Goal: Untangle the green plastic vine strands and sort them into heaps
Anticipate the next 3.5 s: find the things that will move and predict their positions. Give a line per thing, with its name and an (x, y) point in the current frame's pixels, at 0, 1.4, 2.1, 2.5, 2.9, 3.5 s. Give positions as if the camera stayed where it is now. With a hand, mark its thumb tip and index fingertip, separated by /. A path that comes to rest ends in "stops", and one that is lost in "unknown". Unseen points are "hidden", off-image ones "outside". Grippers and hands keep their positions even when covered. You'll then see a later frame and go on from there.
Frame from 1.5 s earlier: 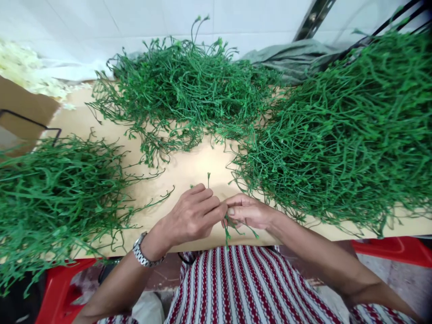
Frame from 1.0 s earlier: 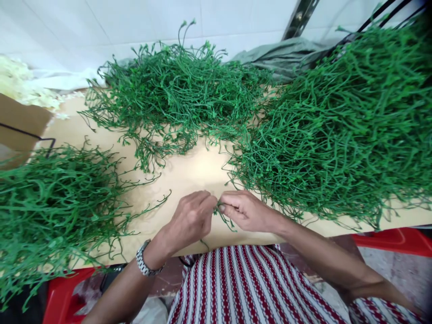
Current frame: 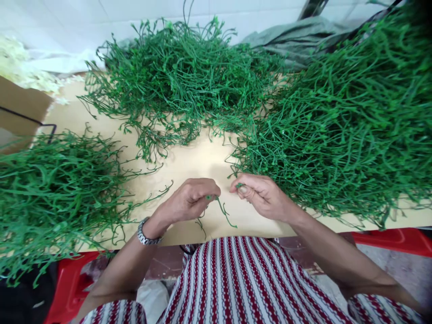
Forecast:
green plastic vine strand: (241, 187) (221, 179) (224, 174) (221, 177) (223, 182) (216, 186)
green plastic vine strand: (216, 202) (194, 207) (198, 205) (194, 210) (205, 201) (207, 195)
left hand: (214, 196)/(220, 204) (215, 180)/(208, 179) (221, 182)/(215, 184) (219, 186)/(214, 190) (216, 182)/(212, 188) (208, 179)/(207, 179)
right hand: (239, 188)/(233, 196) (216, 191)/(219, 187) (217, 182)/(226, 187) (218, 185)/(218, 182) (217, 186)/(219, 188) (207, 181)/(212, 191)

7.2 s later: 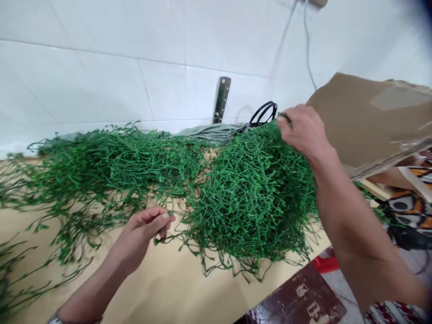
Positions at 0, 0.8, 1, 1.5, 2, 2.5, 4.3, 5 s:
green plastic vine strand: (169, 229) (146, 252) (152, 250) (159, 253) (163, 252) (156, 272) hidden hidden
left hand: (174, 214)/(168, 225) (149, 237)/(150, 240) (154, 236)/(155, 241) (155, 244)/(155, 250) (165, 254)/(167, 249) (158, 258)/(157, 259) unknown

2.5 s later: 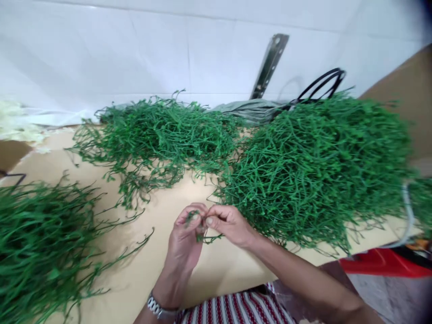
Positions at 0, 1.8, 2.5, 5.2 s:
right hand: (205, 221)/(205, 227) (249, 195)/(243, 185) (251, 197)/(243, 187) (188, 134)/(186, 124)

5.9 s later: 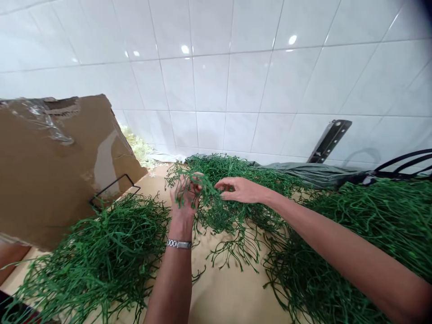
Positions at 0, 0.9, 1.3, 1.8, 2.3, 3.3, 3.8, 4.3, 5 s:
tangled bunch of green vines: (235, 248) (232, 236) (235, 240) (241, 252) (241, 264) (224, 265) (239, 255) (220, 266) (228, 281)
left hand: (188, 175)/(191, 179) (242, 251)/(243, 238) (230, 246)/(237, 251) (238, 252)/(248, 250) (240, 272)/(251, 280) (223, 278)/(232, 274) (236, 272)/(243, 265) (228, 274)/(224, 259) (220, 272)/(222, 262)
right hand: (221, 196)/(218, 193) (221, 171)/(224, 174) (228, 169)/(230, 172) (219, 180)/(225, 179) (228, 169)/(226, 168) (228, 216)/(245, 227) (256, 245)/(259, 247) (230, 306)/(223, 292) (250, 308)/(243, 287)

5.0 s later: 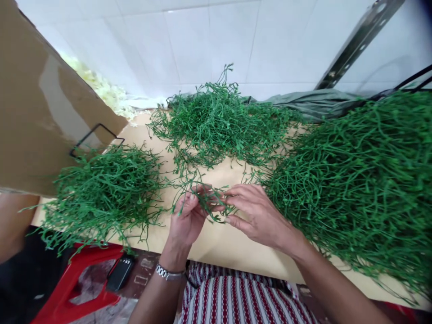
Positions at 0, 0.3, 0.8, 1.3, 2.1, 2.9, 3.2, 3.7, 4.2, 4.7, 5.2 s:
tangled bunch of green vines: (208, 202) (214, 205) (245, 214) (230, 224) (211, 228) (236, 247) stops
green plastic vine sprig: hidden hidden hidden hidden (207, 184) (232, 189) (226, 193) (238, 208) (240, 214) (239, 217) (242, 217)
left hand: (198, 195)/(202, 189) (208, 195)/(211, 195) (200, 192)/(199, 176) (213, 197)/(216, 204) (197, 185)/(203, 184) (223, 198)/(229, 198) (219, 194)/(222, 197) (232, 206)/(237, 214) (232, 217)/(235, 224) (235, 215)/(234, 223) (238, 213)/(237, 221)
right hand: (226, 216)/(222, 204) (234, 211)/(233, 216) (256, 195)/(254, 202) (235, 219)/(235, 226) (222, 238)/(216, 234) (240, 197)/(237, 200) (244, 209)/(236, 210) (236, 210)/(224, 195) (247, 210)/(238, 210) (240, 216)/(235, 215) (246, 208)/(244, 212)

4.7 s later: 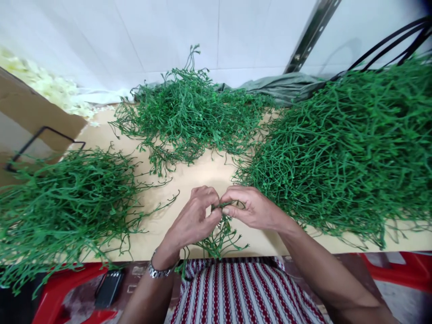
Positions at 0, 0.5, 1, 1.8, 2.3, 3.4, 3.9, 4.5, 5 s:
green plastic vine sprig: (222, 211) (224, 210) (223, 206) (229, 218) (228, 231) (221, 193) (223, 192) (229, 195) (234, 197)
left hand: (219, 209)/(218, 217) (220, 207)/(220, 215) (216, 204)/(219, 210) (230, 225)/(215, 228) (227, 239)/(208, 236) (218, 176)/(211, 189) (222, 176)/(215, 188) (225, 193)/(227, 198) (230, 196)/(231, 200)
right hand: (223, 209)/(219, 209) (228, 201)/(226, 204) (226, 202)/(221, 204) (226, 221)/(227, 225) (236, 233)/(241, 240) unknown

